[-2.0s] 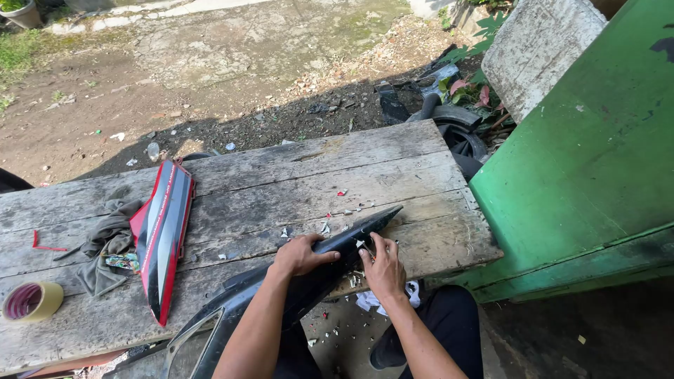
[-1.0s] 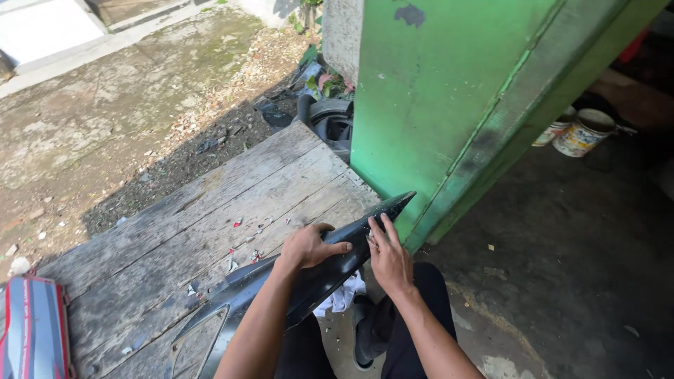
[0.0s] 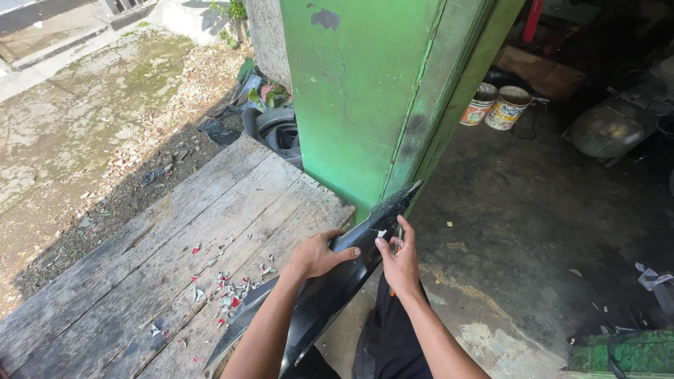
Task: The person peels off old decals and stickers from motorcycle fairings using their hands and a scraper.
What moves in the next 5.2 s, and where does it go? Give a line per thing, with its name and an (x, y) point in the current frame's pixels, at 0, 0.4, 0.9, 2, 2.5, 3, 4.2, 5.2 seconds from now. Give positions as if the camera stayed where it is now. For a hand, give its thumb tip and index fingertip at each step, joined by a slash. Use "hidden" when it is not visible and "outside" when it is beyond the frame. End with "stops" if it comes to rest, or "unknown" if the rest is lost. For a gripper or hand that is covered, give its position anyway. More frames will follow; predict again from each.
long black motorcycle fairing: (319, 293) (333, 291) (325, 293) (304, 309) (294, 307) (291, 312) (296, 304) (288, 307)
orange utility knife: (398, 251) (404, 269) (392, 262) (408, 257) (397, 260) (394, 250) (392, 284) hidden
left hand: (359, 252)/(342, 237) (377, 243)/(356, 235) (374, 240)/(355, 223) (347, 265)/(329, 221) (337, 260)/(318, 224) (331, 260)/(312, 226) (335, 255)/(316, 225) (325, 250)/(305, 220)
right hand: (379, 240)/(400, 219) (396, 241)/(411, 222) (379, 240)/(388, 219) (352, 255)/(349, 254) (342, 255)/(335, 255) (338, 254)/(334, 256) (341, 254)/(334, 251) (330, 249)/(325, 247)

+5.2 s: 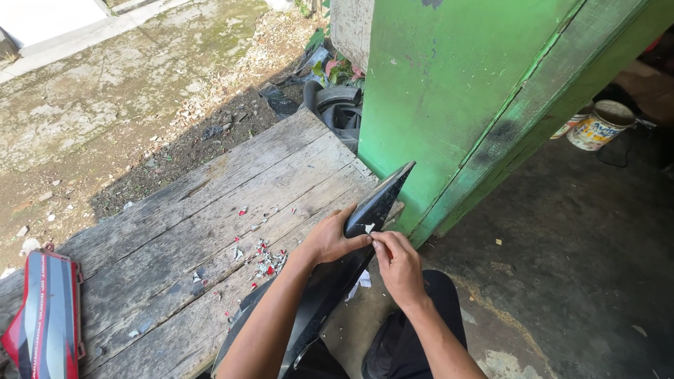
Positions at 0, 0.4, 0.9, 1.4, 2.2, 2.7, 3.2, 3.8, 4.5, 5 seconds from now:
long black motorcycle fairing: (322, 287) (310, 292) (281, 286) (250, 285) (203, 318) (201, 318) (201, 322) stops
orange utility knife: hidden hidden hidden hidden (340, 256) (320, 249) (302, 243) (302, 246) (315, 255) (324, 261)
left hand: (369, 241)/(353, 206) (355, 245)/(339, 207) (348, 255)/(335, 205) (324, 254)/(324, 205) (287, 276)/(277, 231) (289, 276)/(273, 233) (288, 278)/(273, 235) (290, 270)/(270, 234) (291, 270)/(272, 235) (288, 284)/(272, 238)
right hand: (376, 241)/(371, 238) (361, 237)/(357, 228) (357, 240)/(350, 230) (332, 234)/(333, 220) (294, 251)/(292, 243) (296, 244)/(298, 241) (297, 242)/(299, 242) (294, 247)/(295, 236) (298, 242)/(299, 241) (303, 241)/(303, 243)

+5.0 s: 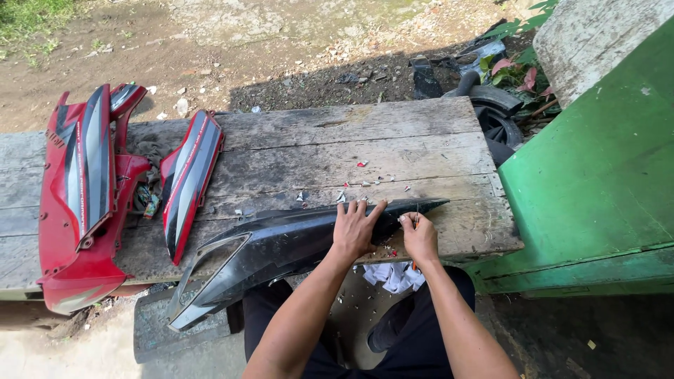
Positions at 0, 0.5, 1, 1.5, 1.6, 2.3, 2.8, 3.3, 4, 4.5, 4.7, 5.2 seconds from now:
long black motorcycle fairing: (293, 240) (268, 246) (270, 247) (268, 246) (268, 245) (266, 245) (268, 247) (267, 248) (268, 247) (269, 246) (266, 249) (249, 254)
orange utility knife: (414, 247) (392, 252) (400, 225) (374, 223) (372, 223) (368, 224) (370, 222) (371, 221) (367, 222) (376, 219) (405, 256) (405, 232)
left hand: (372, 249)/(381, 201) (350, 250)/(358, 203) (363, 230)/(350, 205) (358, 217)/(354, 204) (357, 218)/(355, 203) (361, 220)/(354, 204) (363, 221)/(354, 205) (358, 246)/(353, 204) (359, 219)/(356, 206) (349, 248)/(345, 208) (337, 259)/(341, 205) (300, 273)/(299, 214)
right hand: (404, 219)/(402, 221) (385, 215)/(381, 218) (390, 218)/(397, 212) (375, 226)/(376, 220) (373, 227)/(373, 222) (371, 226)/(368, 224) (372, 227)/(370, 224) (374, 224)/(371, 220) (369, 227)/(366, 223) (373, 224)/(377, 215) (347, 246)/(358, 210) (358, 238)/(348, 200)

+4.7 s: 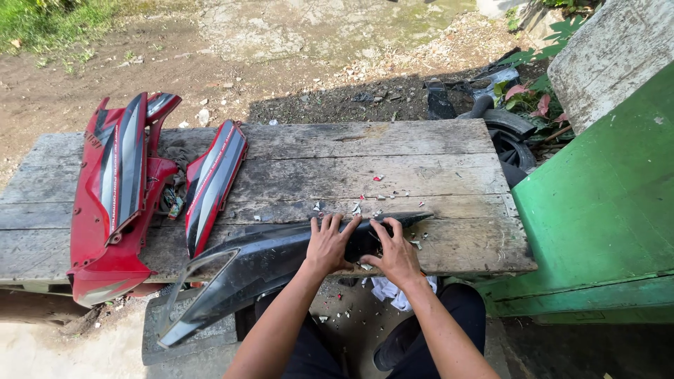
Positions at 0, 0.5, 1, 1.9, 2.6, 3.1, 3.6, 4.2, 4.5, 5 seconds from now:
long black motorcycle fairing: (282, 256) (266, 260) (264, 265) (279, 264) (287, 261) (297, 258) (293, 259) (285, 263) (288, 269) (296, 257)
orange utility knife: (419, 270) (419, 246) (373, 237) (385, 263) (395, 262) (394, 236) (345, 245) (336, 241) (360, 223) (375, 237)
left hand: (351, 269)/(356, 216) (315, 281)/(316, 222) (315, 275)/(316, 218) (339, 277)/(335, 216) (346, 269)/(334, 215) (345, 239)/(317, 191) (336, 230)/(300, 188) (325, 235)/(289, 195) (331, 244)/(299, 201) (337, 223)/(299, 183)
right hand: (362, 257)/(374, 222) (372, 249)/(363, 212) (373, 247)/(373, 212) (368, 237)/(387, 220) (383, 228)/(389, 220) (388, 229)/(391, 213) (337, 255)/(339, 239) (331, 246)/(333, 236) (361, 229)/(359, 223) (333, 233)/(332, 228)

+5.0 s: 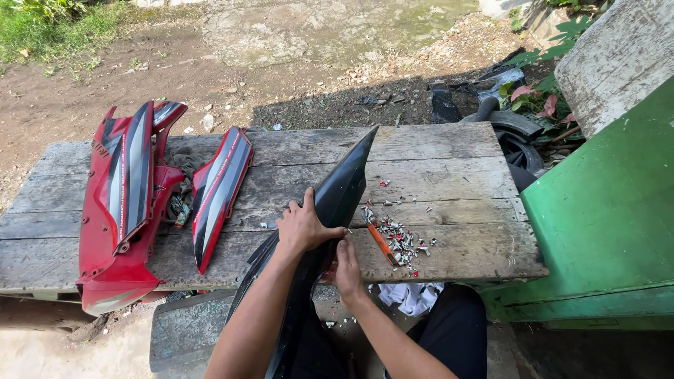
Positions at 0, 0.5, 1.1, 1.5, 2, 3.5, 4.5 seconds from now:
long black motorcycle fairing: (307, 265) (325, 254) (329, 250) (344, 254) (404, 237) (491, 226) (500, 226)
left hand: (347, 231)/(309, 191) (332, 213)/(313, 191) (322, 198)/(303, 184) (330, 207)/(328, 190) (416, 225)/(389, 181) (513, 248)/(488, 197) (373, 269)/(367, 247)
right hand: (344, 241)/(342, 236) (360, 208)/(365, 199) (330, 211)/(360, 195) (328, 224)/(355, 191) (389, 207)/(411, 175) (491, 217)/(512, 190) (395, 246)/(395, 233)

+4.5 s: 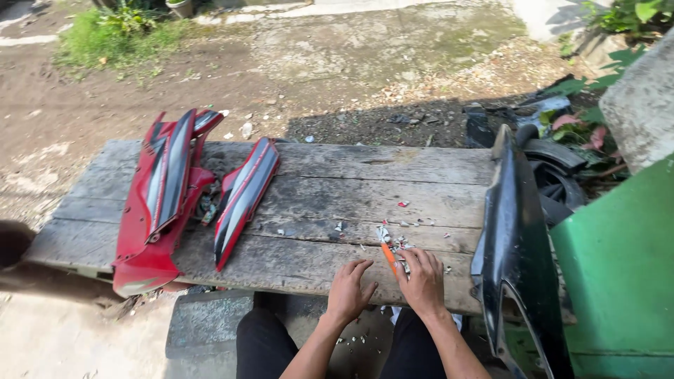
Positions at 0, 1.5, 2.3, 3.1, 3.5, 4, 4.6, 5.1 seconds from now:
small red striped fairing: (244, 197) (231, 192) (358, 192) (391, 221) (382, 218) (371, 214) stops
orange utility knife: (389, 256) (389, 256) (389, 256) (389, 256) (389, 256) (406, 255) (385, 272) (374, 272)
left hand: (374, 286)/(370, 262) (219, 238)/(219, 235) (331, 246)/(332, 237) (371, 274)/(364, 255) (359, 267)/(353, 248) (368, 281)/(350, 247) (362, 302)/(354, 255) (358, 287)/(351, 250)
right hand: (398, 265)/(400, 253) (226, 241)/(230, 221) (339, 252)/(356, 230) (379, 278)/(390, 255) (392, 277)/(393, 262) (409, 271)/(413, 263) (391, 285)/(386, 275) (365, 281)/(371, 271)

